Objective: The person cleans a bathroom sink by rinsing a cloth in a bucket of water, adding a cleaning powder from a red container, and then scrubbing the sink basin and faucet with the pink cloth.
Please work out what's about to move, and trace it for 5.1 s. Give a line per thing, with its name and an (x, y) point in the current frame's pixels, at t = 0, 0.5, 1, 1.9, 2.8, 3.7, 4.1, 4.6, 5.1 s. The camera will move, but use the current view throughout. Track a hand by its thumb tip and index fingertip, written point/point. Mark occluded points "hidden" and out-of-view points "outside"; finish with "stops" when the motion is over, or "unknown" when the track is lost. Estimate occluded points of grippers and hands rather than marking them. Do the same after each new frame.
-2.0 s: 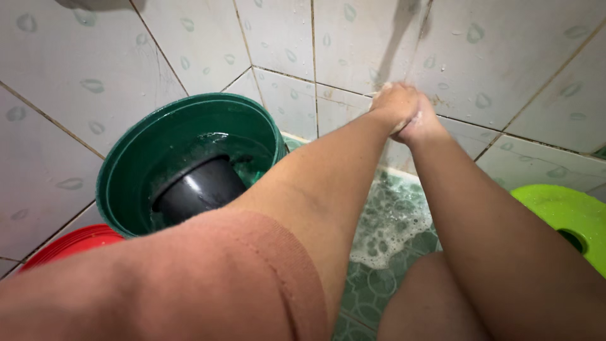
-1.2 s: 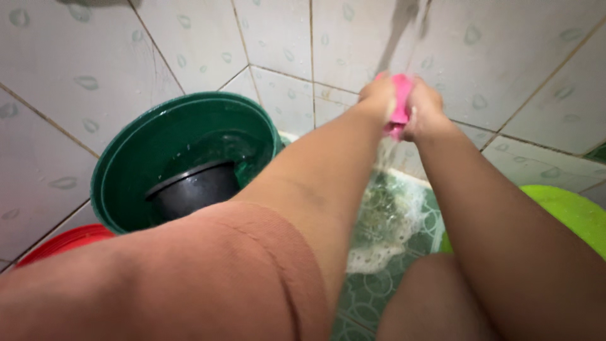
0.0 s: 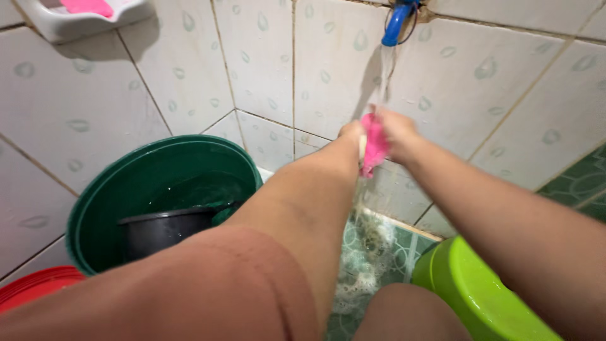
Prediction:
pink cloth: (374, 142) (372, 149) (399, 140) (349, 151) (369, 159) (367, 139) (365, 152) (362, 168) (360, 186)
left hand: (365, 115)/(379, 129) (372, 113)/(385, 134) (373, 130)/(385, 131) (346, 137)/(349, 143) (361, 142)/(367, 137) (358, 128)/(368, 140) (343, 122)/(357, 139) (352, 115)/(366, 134) (340, 151)/(346, 161)
right hand: (373, 106)/(369, 115) (371, 124)/(365, 136) (389, 127)/(381, 131) (352, 137)/(352, 147) (375, 141)/(361, 146) (372, 131)/(358, 140) (368, 134)/(357, 143) (362, 129)/(350, 145) (355, 152)/(362, 169)

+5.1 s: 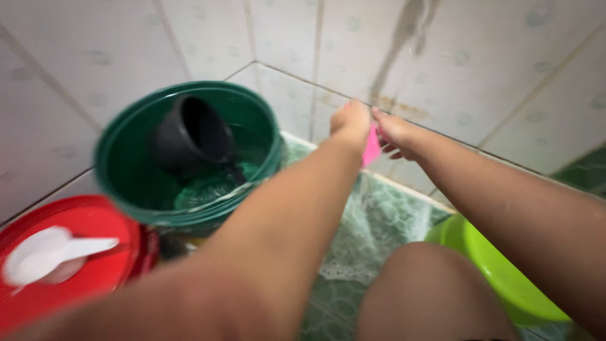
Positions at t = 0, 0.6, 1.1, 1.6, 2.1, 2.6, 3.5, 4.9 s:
pink cloth: (371, 144) (289, 245) (296, 238) (329, 234) (247, 241) (239, 249) (262, 214) (278, 219)
green bucket: (187, 156) (153, 189) (207, 174) (297, 146) (273, 181) (322, 152) stops
black water dipper: (192, 135) (192, 135) (192, 135) (192, 135) (192, 135) (251, 137) (126, 174) (86, 180)
left hand: (354, 106)/(359, 117) (287, 201)/(287, 210) (287, 198)/(293, 201) (333, 198)/(344, 199) (270, 207)/(287, 217) (254, 213)/(270, 217) (248, 202)/(260, 200) (253, 198)/(270, 203)
right hand: (370, 108)/(374, 127) (269, 152)/(275, 157) (308, 155)/(315, 157) (374, 157)/(375, 164) (368, 151)/(380, 126) (300, 150)/(311, 163) (287, 131)/(297, 139) (223, 178)/(238, 205)

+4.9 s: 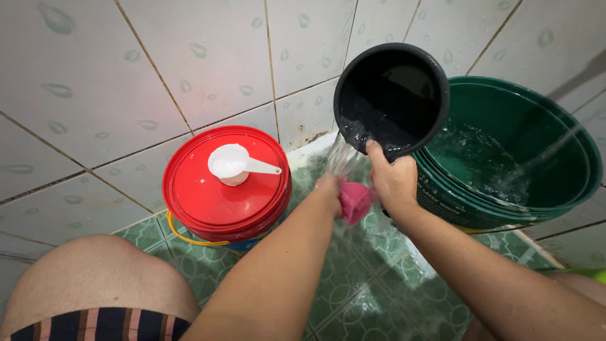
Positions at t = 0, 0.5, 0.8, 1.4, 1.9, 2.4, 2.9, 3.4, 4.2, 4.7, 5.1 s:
pink cloth: (354, 201) (348, 193) (354, 192) outside hidden hidden hidden hidden hidden hidden hidden
black water dipper: (391, 100) (391, 91) (443, 40) hidden hidden hidden hidden hidden hidden hidden hidden
left hand: (340, 174)/(352, 184) (330, 167)/(335, 181) (334, 154)/(331, 173) outside/(564, 208) unknown
right hand: (370, 143)/(372, 171) (366, 134)/(367, 155) (388, 129)/(400, 158) unknown

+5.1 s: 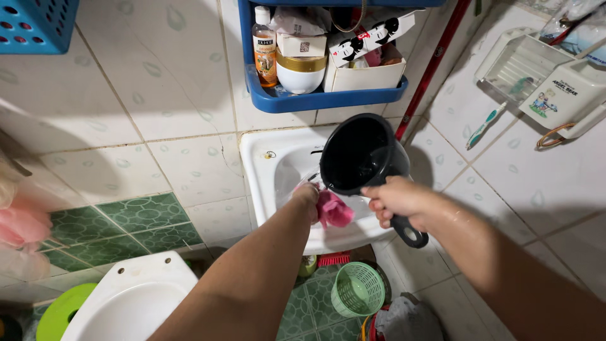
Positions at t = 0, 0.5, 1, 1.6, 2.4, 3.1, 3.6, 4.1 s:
pink cloth: (333, 209) (317, 202) (307, 193) (348, 204) (338, 215) (314, 191) stops
black water dipper: (363, 156) (388, 158) (342, 151) (384, 155) (375, 163) (380, 172) (371, 195) (341, 279)
left hand: (320, 187)/(326, 191) (319, 182)/(323, 189) (295, 182)/(301, 185) (339, 183)/(350, 193) (336, 196)/(342, 204) (341, 196)/(349, 200) (324, 199)/(332, 202) (309, 248)/(314, 243)
right hand: (364, 190)/(375, 194) (397, 188)/(409, 195) (344, 180)/(356, 186) (391, 195)/(397, 195) (380, 202)/(386, 203) (390, 207)/(411, 217) (390, 238)/(425, 257) (390, 332)/(382, 325)

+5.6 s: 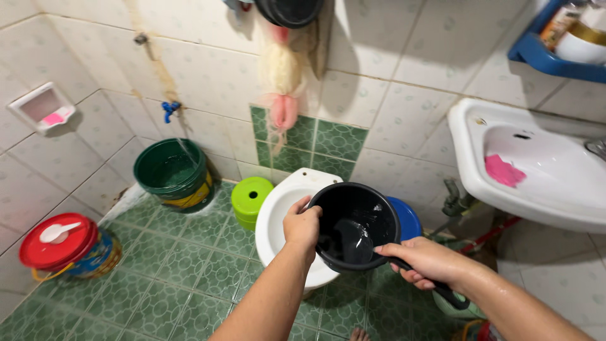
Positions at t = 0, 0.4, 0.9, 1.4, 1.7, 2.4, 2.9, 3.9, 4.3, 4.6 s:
black water dipper: (352, 226) (323, 210) (246, 205) (149, 203) (115, 188) (101, 162) (99, 161) (144, 157) (164, 152) (172, 165)
white powder scoop: (53, 233) (53, 233) (53, 233) (53, 233) (53, 233) (53, 233) (53, 233) (73, 229) (76, 234) (85, 207)
left hand: (318, 215)/(314, 199) (307, 222)/(301, 234) (246, 233)/(253, 236) (132, 218)/(142, 225) (62, 200)/(55, 210) (30, 180)/(44, 187) (59, 208)/(65, 211) (76, 215)/(88, 216) (90, 222)/(89, 220) (94, 206)/(100, 209)
right hand: (379, 246)/(401, 267) (336, 249)/(358, 253) (256, 237)/(273, 236) (130, 221)/(150, 217) (85, 191)/(104, 188) (74, 157)/(88, 154) (65, 165)/(76, 164) (113, 168)/(122, 171) (134, 167)/(140, 170) (147, 163)/(153, 167)

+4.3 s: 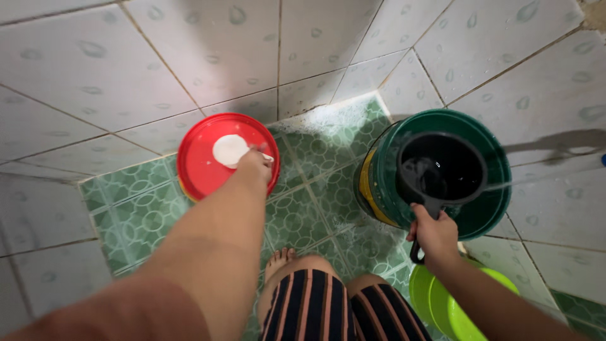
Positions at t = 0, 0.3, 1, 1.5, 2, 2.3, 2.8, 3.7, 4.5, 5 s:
black water dipper: (441, 170) (421, 185) (438, 210) stops
white powder scoop: (231, 151) (282, 170) (485, 226) outside hidden hidden hidden hidden hidden hidden
left hand: (256, 152)/(257, 148) (296, 189)/(298, 198) (487, 277)/(460, 278) outside unknown
right hand: (415, 206)/(418, 216) (433, 206)/(429, 217) (604, 243)/(604, 228) outside unknown

